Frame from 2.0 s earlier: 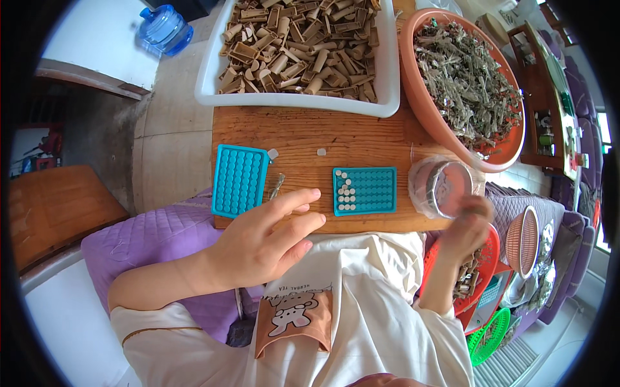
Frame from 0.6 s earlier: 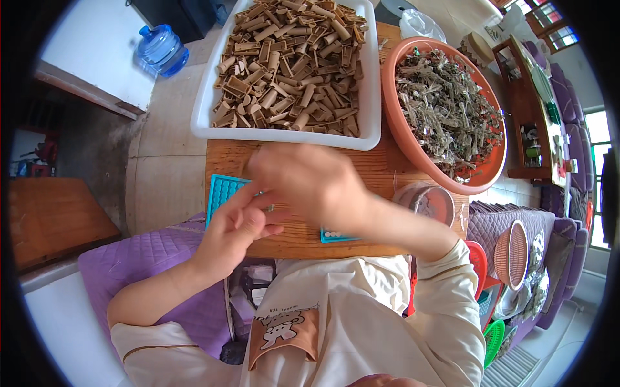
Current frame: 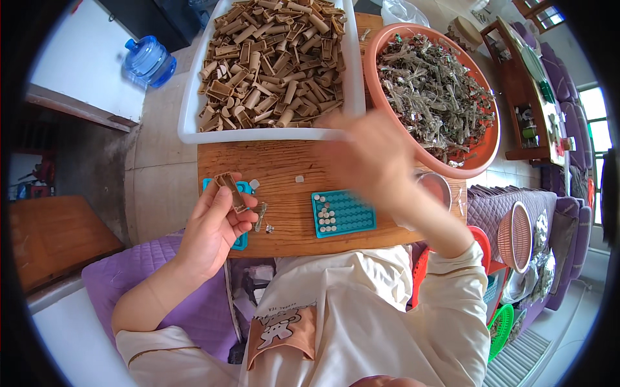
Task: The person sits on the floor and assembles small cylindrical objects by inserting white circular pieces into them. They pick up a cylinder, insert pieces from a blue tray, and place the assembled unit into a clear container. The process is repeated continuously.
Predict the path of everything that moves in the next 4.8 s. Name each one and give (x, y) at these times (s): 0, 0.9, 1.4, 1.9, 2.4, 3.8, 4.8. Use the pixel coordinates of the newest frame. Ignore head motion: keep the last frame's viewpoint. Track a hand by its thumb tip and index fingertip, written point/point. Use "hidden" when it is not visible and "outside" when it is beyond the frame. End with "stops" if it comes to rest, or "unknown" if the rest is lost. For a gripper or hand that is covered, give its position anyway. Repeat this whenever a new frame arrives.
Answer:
brown plastic half-cylinder shell: (231, 193) (255, 217) (260, 225) (262, 225) (264, 229) (261, 222) (248, 221)
LED wire light module: hidden hidden hidden hidden (490, 121) (367, 177) (261, 228)
left hand: (221, 188)/(238, 178) (243, 202)/(261, 195) (252, 209)/(269, 205) (256, 209)/(271, 206) (258, 213)/(273, 209) (263, 235)/(267, 196) (262, 249)/(253, 204)
right hand: (342, 138)/(335, 127) (551, 73)/(548, 65) (480, 86)/(480, 78) (507, 96)/(510, 90) (488, 118)/(493, 128) (368, 189)/(366, 161) (266, 239)/(267, 229)

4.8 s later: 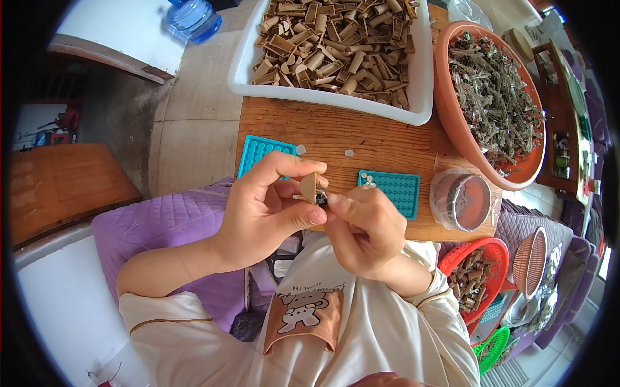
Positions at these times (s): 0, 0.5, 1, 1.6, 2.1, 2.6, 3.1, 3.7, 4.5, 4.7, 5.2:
brown plastic half-cylinder shell: (310, 188) (302, 166) (301, 169) (298, 162) (309, 172) (313, 186) (329, 209) (332, 212) (330, 221) (330, 220) (326, 217)
LED wire light module: (322, 197) (306, 167) (305, 170) (295, 157) (310, 177) (313, 189) (329, 202) (330, 215) (329, 221) (329, 220) (326, 217)
silver button cell: (373, 185) hidden hidden hidden hidden hidden hidden hidden (332, 233) hidden hidden
silver button cell: (364, 175) (364, 175) (364, 175) (364, 175) (364, 175) (364, 175) (364, 175) (364, 175) (367, 175) (353, 218) (331, 218)
left hand: (321, 222)/(320, 170) (303, 171)/(314, 143) (301, 176)/(311, 144) (278, 145)/(306, 138) (312, 181)/(318, 158) (316, 192)/(323, 176) (330, 212)/(337, 189) (330, 226)/(339, 205) (328, 230)/(342, 215) (326, 231)/(340, 211) (321, 227)/(333, 208)
right hand: (322, 210)/(331, 200) (322, 192)/(317, 172) (324, 193)/(324, 179) (319, 193)/(329, 148) (315, 190)/(321, 156) (316, 203)/(316, 172) (376, 185)/(376, 171) (338, 224)/(343, 219) (372, 180)/(374, 174) (355, 219)/(365, 214) (331, 226)/(342, 221)

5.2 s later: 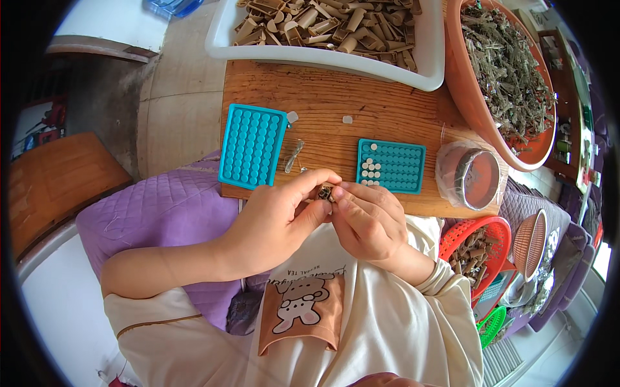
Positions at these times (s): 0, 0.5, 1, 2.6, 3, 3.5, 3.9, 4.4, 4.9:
brown plastic half-cylinder shell: (325, 193) (314, 187) (321, 179) (319, 177) (322, 178) (304, 147) stops
LED wire light module: (325, 194) (315, 184) (320, 178) (320, 171) (324, 171) (302, 145) (301, 142) (314, 152) hidden
silver button cell: (331, 196) hidden hidden hidden hidden (305, 135) (308, 134) hidden hidden
silver button cell: (374, 146) (374, 146) hidden hidden hidden (308, 129) (312, 127) hidden hidden
brown plastic half-cylinder cover: hidden hidden hidden hidden hidden (393, 21) (432, 82) (339, 150) (306, 158)
left hand: (319, 206)/(333, 183) (315, 187)/(329, 180) (322, 185)/(337, 170) (332, 184)/(336, 167) (333, 182)/(340, 171) (288, 127)/(313, 107) (289, 132)/(307, 101) (309, 163)/(316, 121) (320, 178)/(319, 126)
right hand: (331, 205)/(345, 200) (367, 165)/(373, 153) (373, 147)/(378, 141) (333, 158)/(332, 116) (328, 18)/(320, 16) (401, 30)/(403, 10) (437, 88)/(439, 76) (333, 175)/(348, 145) (293, 170)/(308, 145)

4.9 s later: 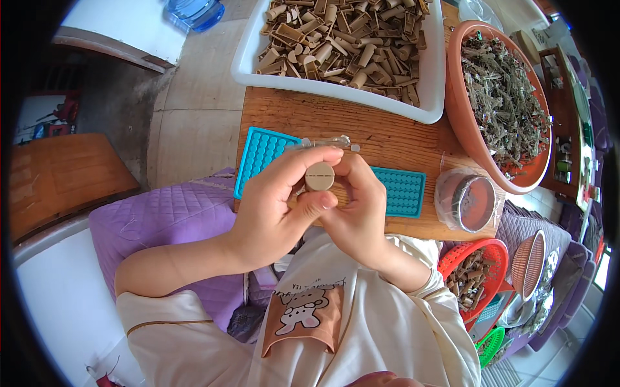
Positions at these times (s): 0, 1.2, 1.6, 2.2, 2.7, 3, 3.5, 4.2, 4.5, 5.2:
brown plastic half-cylinder shell: (319, 170) (326, 186) (323, 190) (319, 194) (322, 196) (322, 197) (324, 197) (330, 211) (329, 210) (341, 231)
brown plastic half-cylinder cover: (321, 182) (332, 187) (330, 191) (325, 194) (327, 197) (327, 199) (331, 198) (336, 213) (334, 212) (346, 234)
small clear plastic tab: hidden hidden hidden hidden hidden (479, 204) (443, 182) (349, 197) (344, 196) (358, 227)
left hand: (333, 199)/(333, 155) (326, 176)/(341, 165) (323, 178)/(337, 173) (319, 177)/(332, 174) (320, 178)/(334, 179) (320, 179)/(334, 180) (320, 178)/(338, 178) (322, 188)/(348, 200) (323, 190)/(347, 200) (341, 210)/(362, 214)
right hand: (308, 191)/(322, 170) (469, 198)/(467, 188) (467, 194)/(469, 187) (467, 194)/(466, 187) (482, 208)/(477, 196) (487, 206)/(484, 202) (456, 187)/(452, 178) (364, 196)/(368, 177) (357, 194)/(358, 183) (366, 240)/(370, 232)

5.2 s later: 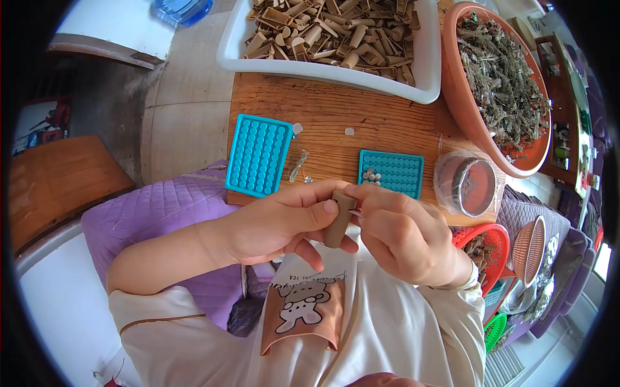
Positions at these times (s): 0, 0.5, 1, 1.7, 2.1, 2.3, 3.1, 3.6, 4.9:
brown plastic half-cylinder shell: (336, 219) (327, 207) (331, 241) hidden hidden hidden hidden hidden hidden
brown plastic half-cylinder cover: (342, 222) (333, 209) (336, 244) hidden hidden hidden hidden hidden hidden
brown plastic half-cylinder shell: hidden hidden hidden hidden hidden hidden (284, 182) (295, 196) (307, 196)
left hand: (335, 195)/(358, 199) (328, 186)/(344, 187) (343, 231)/(348, 215) (334, 204)/(339, 199) (334, 209)/(342, 204) (330, 208)/(338, 206) (284, 148)/(304, 167) (298, 160)/(317, 184) (311, 168)/(330, 184)
right hand: (364, 227)/(368, 218) (352, 209)/(352, 197) (357, 240)/(346, 215) (500, 258)/(504, 250) outside outside (494, 129)/(496, 136) (554, 93)/(557, 90) unknown

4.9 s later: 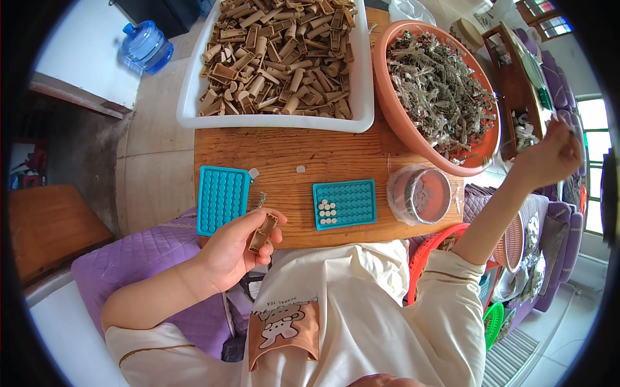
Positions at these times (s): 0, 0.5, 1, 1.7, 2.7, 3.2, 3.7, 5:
brown plastic half-cylinder shell: (263, 234) (263, 238) (262, 238) (266, 242) (259, 202) (255, 203) (242, 195) (235, 193)
LED wire light module: hidden hidden hidden hidden (307, 179) (271, 207) (252, 200) (232, 191)
left hand: (261, 210)/(280, 221) (263, 215)/(282, 226) (263, 215)/(281, 226) (265, 220)/(284, 233) (263, 213)/(267, 179) (265, 229)/(262, 182) (261, 217)/(252, 173) (225, 188)/(234, 166)
right hand: (554, 111)/(559, 110) (510, 97)/(512, 93) (460, 125)/(456, 119) (496, 32)/(497, 30) (314, 180)/(313, 175) (278, 217)/(285, 213) (273, 226)/(261, 207) (262, 210)/(262, 178)

